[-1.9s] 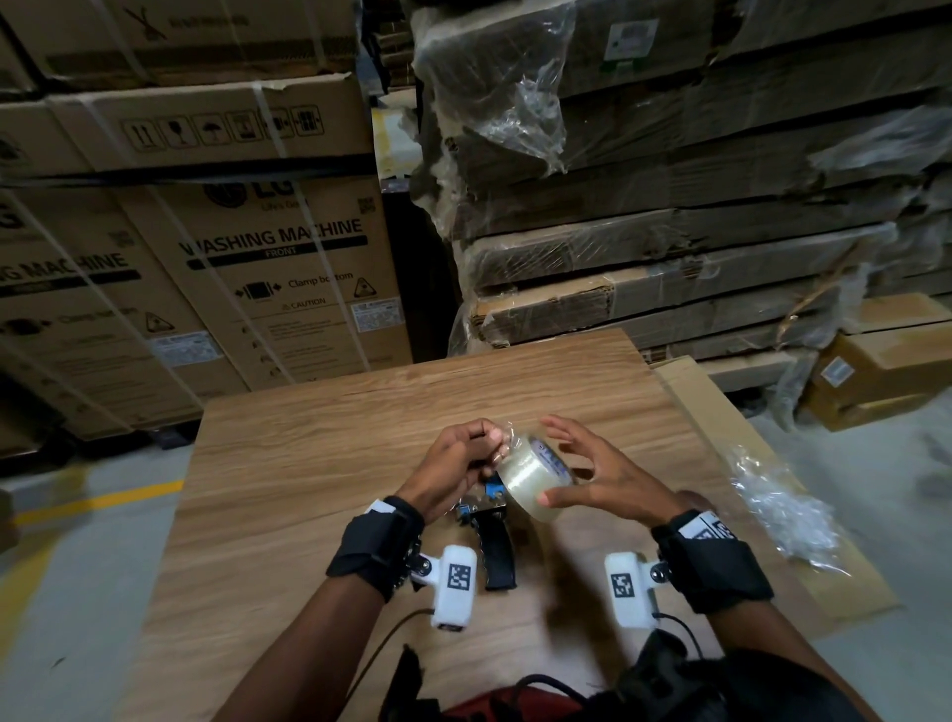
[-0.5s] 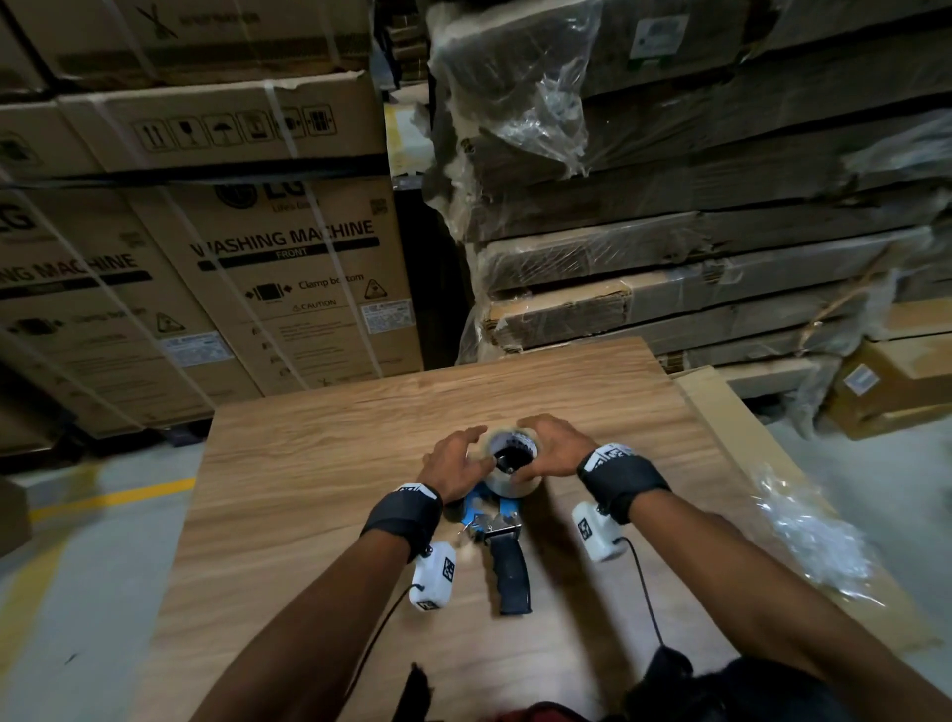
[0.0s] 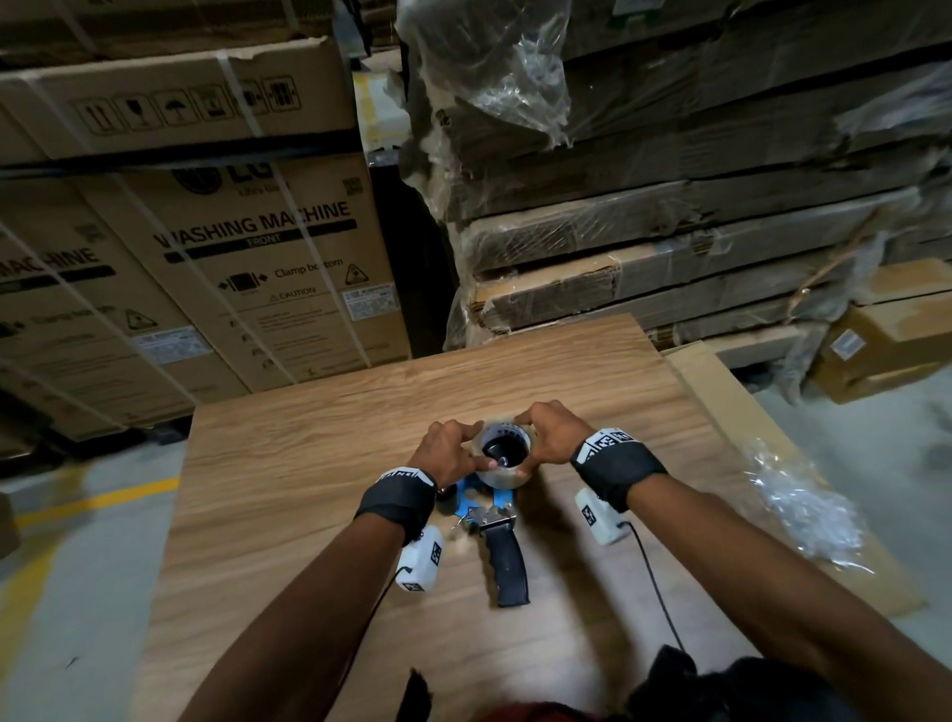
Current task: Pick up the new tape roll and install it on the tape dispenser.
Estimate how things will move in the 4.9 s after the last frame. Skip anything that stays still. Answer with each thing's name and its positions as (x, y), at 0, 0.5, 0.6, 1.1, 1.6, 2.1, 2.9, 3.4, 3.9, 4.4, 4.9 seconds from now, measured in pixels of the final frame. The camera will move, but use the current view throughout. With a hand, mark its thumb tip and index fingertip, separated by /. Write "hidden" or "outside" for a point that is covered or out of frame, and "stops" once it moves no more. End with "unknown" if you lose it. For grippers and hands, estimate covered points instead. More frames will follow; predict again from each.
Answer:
left hand: (493, 465)/(474, 427) (491, 468)/(473, 428) (491, 472)/(473, 436) (495, 475)/(476, 443) (497, 477)/(478, 444) (490, 475)/(477, 449) (491, 480)/(480, 451) (467, 484)/(460, 482) (468, 502)/(463, 497) (461, 512)/(458, 516) (449, 528)/(451, 512)
right hand: (517, 477)/(522, 435) (511, 482)/(519, 431) (514, 480)/(519, 434) (514, 485)/(517, 449) (513, 487)/(520, 453) (522, 472)/(522, 454) (523, 474)/(519, 448) (511, 496)/(524, 444) (480, 563)/(509, 500) (484, 561)/(512, 491) (483, 569)/(509, 493)

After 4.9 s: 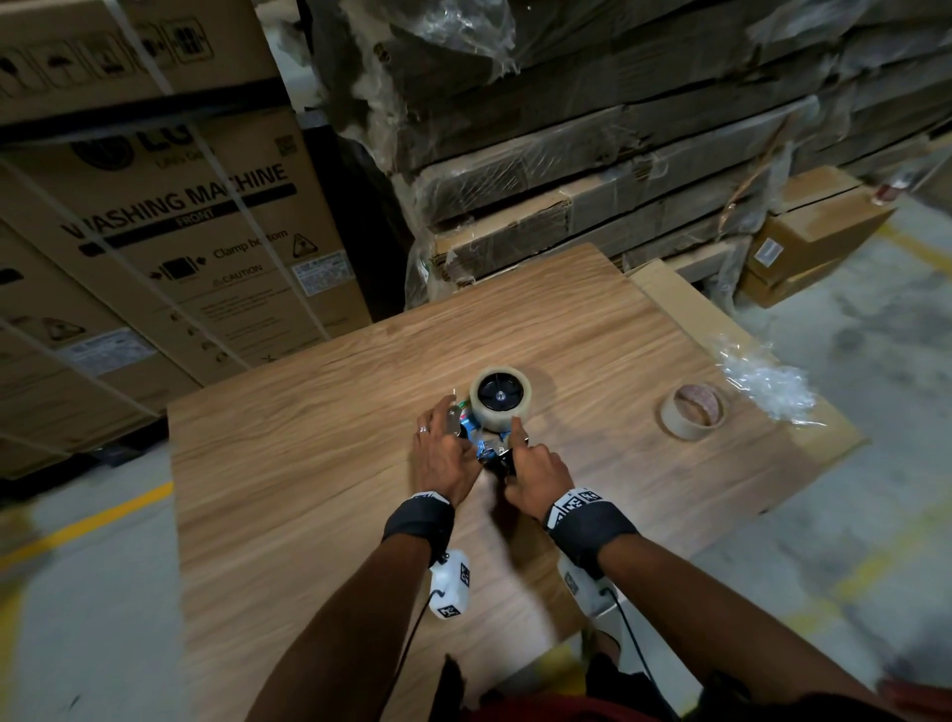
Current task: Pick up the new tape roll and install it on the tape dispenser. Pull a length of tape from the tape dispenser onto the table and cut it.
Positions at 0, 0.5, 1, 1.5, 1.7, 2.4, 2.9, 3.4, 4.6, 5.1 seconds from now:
clear tape roll: (501, 397) (495, 400) (493, 401) (490, 401) (491, 401) (490, 401) (491, 406) (492, 407) (530, 409) (532, 393)
blue and black tape dispenser: (492, 448) (488, 455) (486, 456) (469, 448) (469, 448) (469, 451) (493, 457) (488, 446) (521, 452) (513, 454)
left hand: (469, 460)/(467, 447) (439, 475)/(450, 459) (433, 468)/(437, 475) (426, 476)/(437, 474) (427, 478)/(438, 475) (426, 480)/(434, 475) (445, 471)/(444, 471) (431, 452)/(434, 453) (449, 470)/(458, 458) (459, 488)/(469, 458)
right hand: (510, 488)/(519, 417) (510, 485)/(516, 415) (507, 485)/(511, 418) (471, 477)/(476, 470) (469, 473)/(474, 464) (475, 471)/(473, 450) (486, 477)/(508, 485) (491, 468)/(492, 479) (525, 482)/(527, 490) (515, 491)/(527, 501)

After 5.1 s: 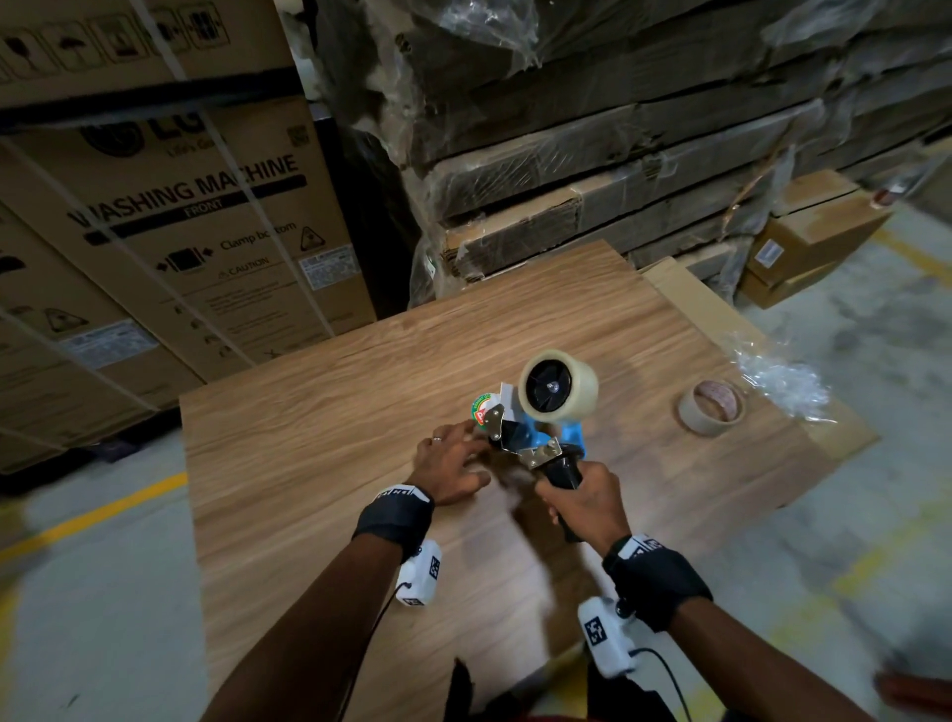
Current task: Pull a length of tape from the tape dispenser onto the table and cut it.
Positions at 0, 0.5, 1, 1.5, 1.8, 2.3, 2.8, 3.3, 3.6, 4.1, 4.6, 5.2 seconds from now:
clear tape roll: (558, 387) (543, 415) (516, 441) (516, 449) (517, 458) (517, 462) (526, 483) (522, 479) (523, 478) (550, 533) (557, 539) (568, 568)
blue and black tape dispenser: (538, 448) (530, 474) (522, 493) (525, 503) (526, 514) (528, 519) (537, 541) (536, 536) (537, 539) (568, 595) (575, 604) (590, 636)
left hand: (484, 482)/(490, 453) (480, 498)/(482, 470) (470, 509)/(477, 469) (470, 508)/(474, 469) (468, 507)/(474, 471) (465, 509)/(473, 471) (479, 521)/(479, 473) (483, 522)/(478, 483) (478, 521)/(479, 483) (494, 525)/(492, 472) (507, 570)/(500, 530) (525, 587)/(509, 540)
right hand: (541, 486)/(553, 495) (527, 508)/(540, 515) (523, 527)/(538, 538) (523, 536)/(541, 545) (523, 549)/(545, 557) (527, 555)/(550, 557) (536, 576)/(556, 581) (537, 577)/(554, 571) (542, 584)/(560, 572) (568, 644)/(578, 640) (578, 650)/(582, 657) (589, 682)/(594, 682)

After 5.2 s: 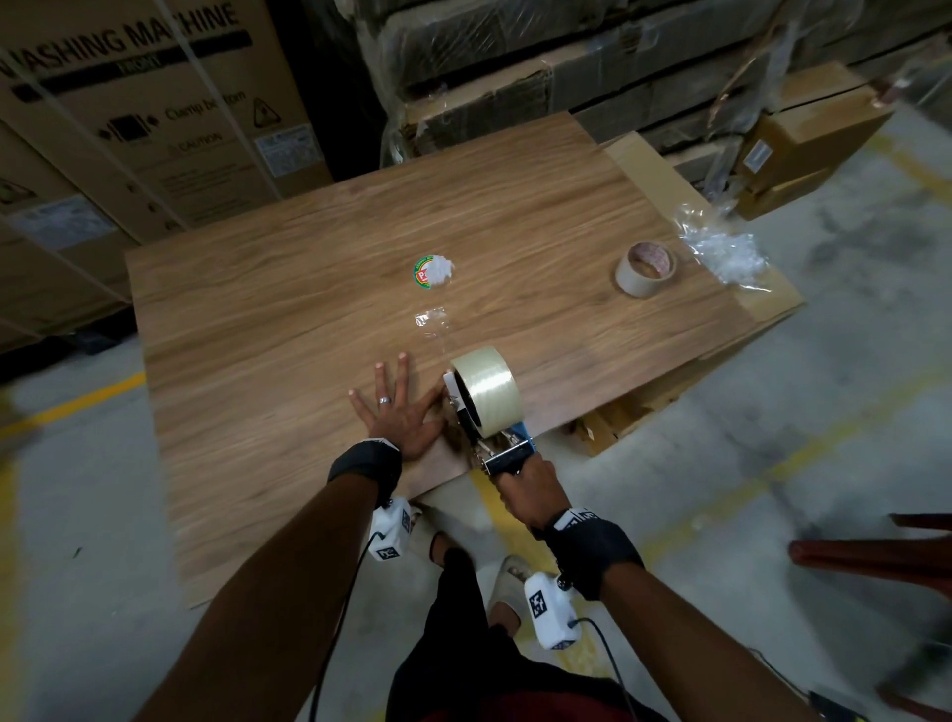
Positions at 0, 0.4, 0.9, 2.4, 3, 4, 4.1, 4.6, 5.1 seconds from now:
clear tape roll: (485, 392) (504, 417) (501, 407) (502, 465) (562, 397) (526, 253) (519, 244) (488, 201) (468, 181)
blue and black tape dispenser: (500, 447) (515, 475) (511, 466) (526, 519) (570, 463) (499, 317) (493, 307) (467, 256) (445, 231)
left hand: (448, 413)/(442, 381) (472, 478)/(455, 404) (469, 480)/(457, 416) (468, 479)/(462, 410) (466, 481)/(464, 410) (436, 340)/(432, 291) (439, 330)/(436, 282) (405, 279)/(402, 246) (402, 251)/(393, 239)
right hand: (493, 478)/(501, 483) (504, 513)/(508, 517) (503, 504)/(507, 501) (519, 558)/(537, 567) (565, 496)/(584, 525) (492, 339)/(501, 357) (487, 330)/(496, 350) (458, 276)/(466, 299) (438, 252)/(447, 276)

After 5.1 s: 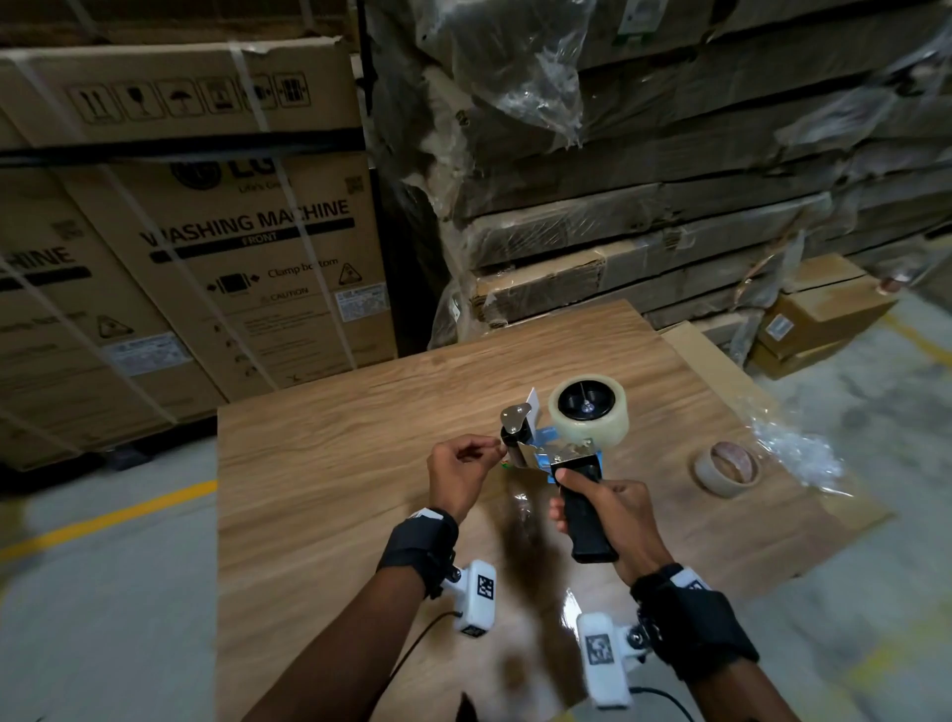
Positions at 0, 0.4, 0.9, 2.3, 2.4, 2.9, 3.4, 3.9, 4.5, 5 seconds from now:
clear tape roll: (589, 411) (583, 405) (603, 404) (613, 428) (620, 425) (661, 408) (668, 383) (657, 347) stops
blue and black tape dispenser: (564, 454) (557, 450) (576, 443) (604, 447) (611, 444) (649, 429) (654, 408) (646, 374) (645, 380) (647, 382)
left hand: (503, 452)/(498, 442) (495, 449)/(502, 445) (514, 448)/(524, 431) (543, 412)/(543, 421) (543, 411)/(544, 419) (559, 404)/(568, 398) (554, 398)/(560, 395) (550, 405)/(554, 403) (542, 423)/(555, 418) (531, 459)/(546, 453)
right hand: (560, 478)/(561, 496) (552, 474)/(556, 496) (568, 463)/(564, 476) (624, 455)/(610, 471) (630, 453)/(616, 468) (661, 435)/(654, 450) (657, 425)/(656, 427) (650, 393)/(647, 400) (642, 408)/(650, 412) (644, 408)/(655, 413)

